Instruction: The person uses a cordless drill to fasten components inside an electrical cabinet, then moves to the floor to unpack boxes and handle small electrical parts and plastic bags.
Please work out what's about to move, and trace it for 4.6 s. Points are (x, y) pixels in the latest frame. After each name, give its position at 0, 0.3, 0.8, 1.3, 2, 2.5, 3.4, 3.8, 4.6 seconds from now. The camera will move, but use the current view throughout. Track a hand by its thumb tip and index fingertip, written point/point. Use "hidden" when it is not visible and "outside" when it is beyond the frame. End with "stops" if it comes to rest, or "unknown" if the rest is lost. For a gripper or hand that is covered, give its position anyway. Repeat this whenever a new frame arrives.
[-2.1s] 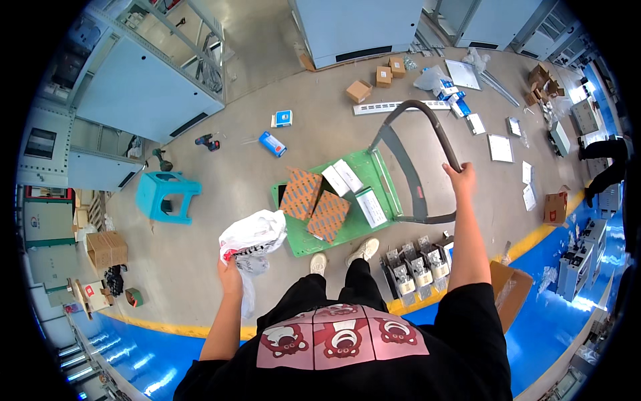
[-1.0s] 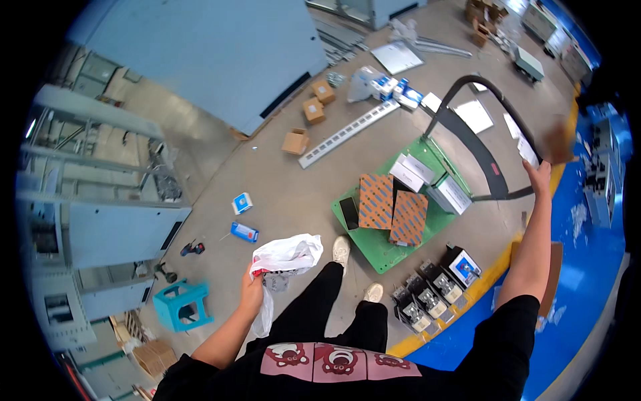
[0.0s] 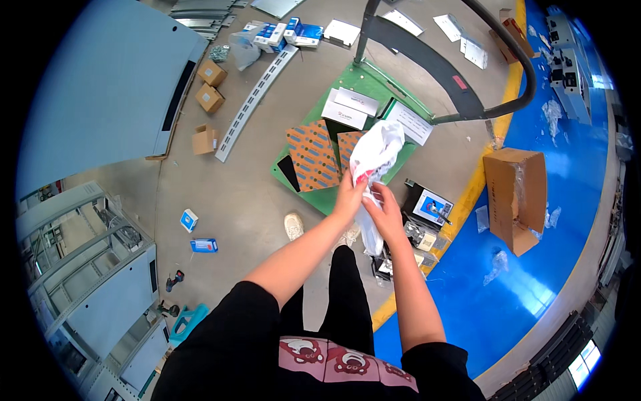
white plastic bag with red print: (375, 158) (366, 140) (348, 147) (334, 146) stops
left hand: (366, 179)/(361, 165) (364, 156)/(360, 154) (323, 153)/(325, 152) (294, 220)/(292, 215) (231, 261)/(231, 258) (173, 251)/(173, 245) (110, 252)/(108, 249) (45, 190)/(38, 190) unknown
right hand: (366, 200)/(374, 185) (376, 179)/(377, 182) (409, 178)/(403, 184) (337, 222)/(342, 224) (211, 219)/(215, 209) (136, 221)/(139, 213) unknown

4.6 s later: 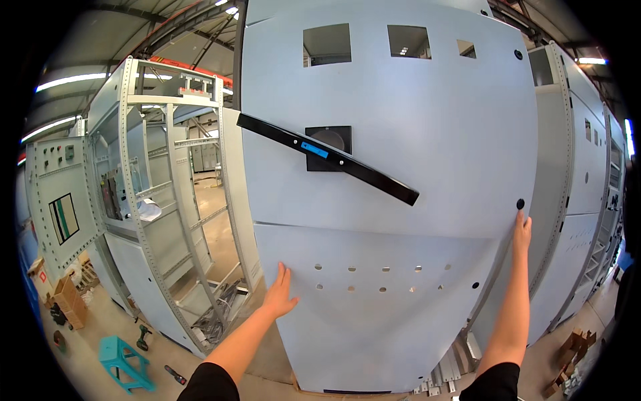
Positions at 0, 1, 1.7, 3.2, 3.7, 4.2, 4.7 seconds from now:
cabinet door with black lever: (386, 125) (190, 124) (69, 162) hidden (131, 178) (131, 178) (154, 126)
left hand: (297, 299)/(286, 269) (268, 367)/(272, 345) outside unknown

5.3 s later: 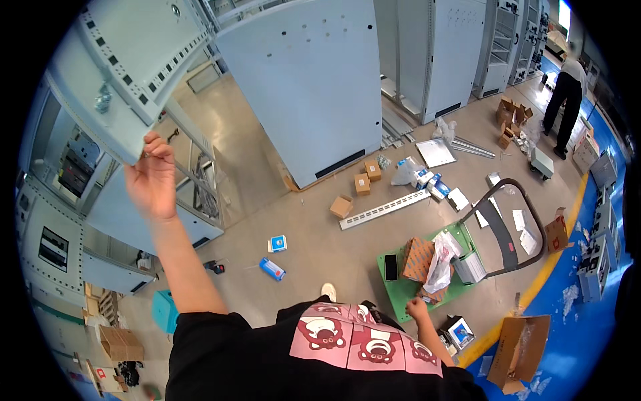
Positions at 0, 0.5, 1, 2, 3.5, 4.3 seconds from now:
cabinet door with black lever: (130, 60) (121, 108) (168, 83) hidden hidden hidden
left hand: (125, 160)/(142, 139) (98, 200)/(106, 191) (168, 154)/(173, 146) (339, 206)/(342, 203) (341, 201)/(340, 203) (327, 212)/(331, 221)
right hand: (408, 303)/(408, 306) (371, 273)/(373, 275) (364, 256)/(367, 256) (345, 243)/(344, 243) (351, 215)/(351, 214) (345, 219)/(347, 218)

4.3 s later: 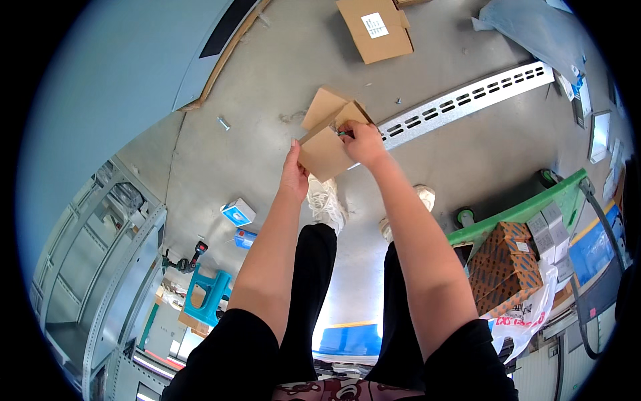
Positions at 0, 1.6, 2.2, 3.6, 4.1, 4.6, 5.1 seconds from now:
small open cardboard box: (330, 145) (279, 144) (230, 191) outside outside outside hidden
panel meter in plastic wrap: (344, 133) (327, 125) (326, 118) (326, 113) stops
left hand: (288, 140)/(307, 143) (241, 128)/(255, 135) (181, 168)/(224, 148) outside unknown
right hand: (343, 139)/(345, 132) (346, 127)/(350, 112) (346, 124)/(360, 99) outside unknown

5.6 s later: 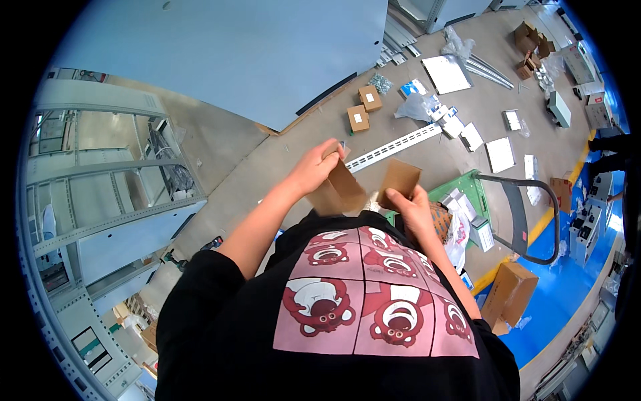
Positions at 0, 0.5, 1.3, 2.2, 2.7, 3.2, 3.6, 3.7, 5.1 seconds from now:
small open cardboard box: (337, 188) (278, 140) (272, 159) stops
cardboard flap with white label: (399, 184) (380, 177) (381, 185) (379, 202) (361, 194) (362, 182) (390, 203) (404, 203) (401, 206)
left hand: (337, 157)/(340, 157) (286, 165)/(271, 149) (375, 187)/(378, 179) (405, 194)/(395, 189) (386, 178)/(377, 175) (377, 166)/(371, 167) (411, 188)/(405, 185) (417, 201)/(413, 195) (411, 203)/(409, 199)
right hand: (390, 189)/(388, 185) (395, 188)/(391, 163) (385, 200)/(388, 193) (394, 200)/(392, 204) (373, 192)/(372, 197) (364, 199)/(367, 200) (394, 218)/(394, 219) (408, 225)/(410, 225) (460, 263)/(460, 260)

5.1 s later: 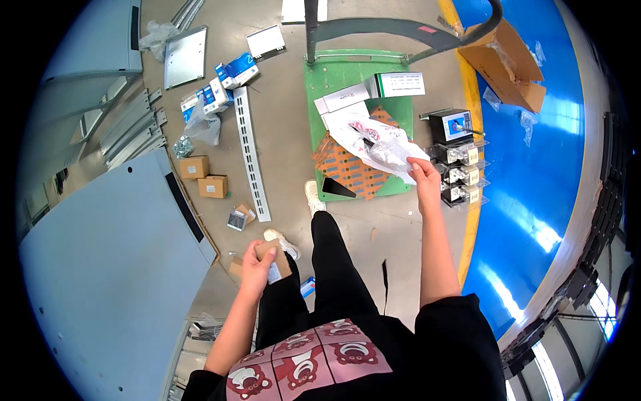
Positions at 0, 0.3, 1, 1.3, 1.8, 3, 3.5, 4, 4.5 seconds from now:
panel meter in plastic wrap: (237, 220) (237, 220) (237, 220) (237, 220) (237, 220) (237, 220) (236, 219) (221, 232) (222, 231)
cardboard flap with white label: (273, 261) (284, 249) (256, 257) (263, 268) (239, 241) (296, 186) (290, 165) (290, 165) hidden
clear plastic bag: (393, 158) (355, 185) (237, 225) (223, 246) (205, 257) (281, 196) (266, 182) stops
left hand: (274, 247)/(269, 245) (286, 246)/(281, 239) (238, 260)/(235, 241) (227, 275)/(224, 261) (218, 282)/(214, 272) (246, 236)/(233, 227) (243, 227)/(227, 213) (219, 239)/(222, 230) (219, 239)/(222, 228)
right hand: (411, 164)/(407, 158) (386, 178)/(393, 166) (264, 240)/(255, 225) (249, 273)/(248, 260) (230, 265)/(240, 266) (287, 181)/(285, 183) (251, 150)/(245, 151) (243, 190)/(241, 190) (248, 188)/(244, 190)

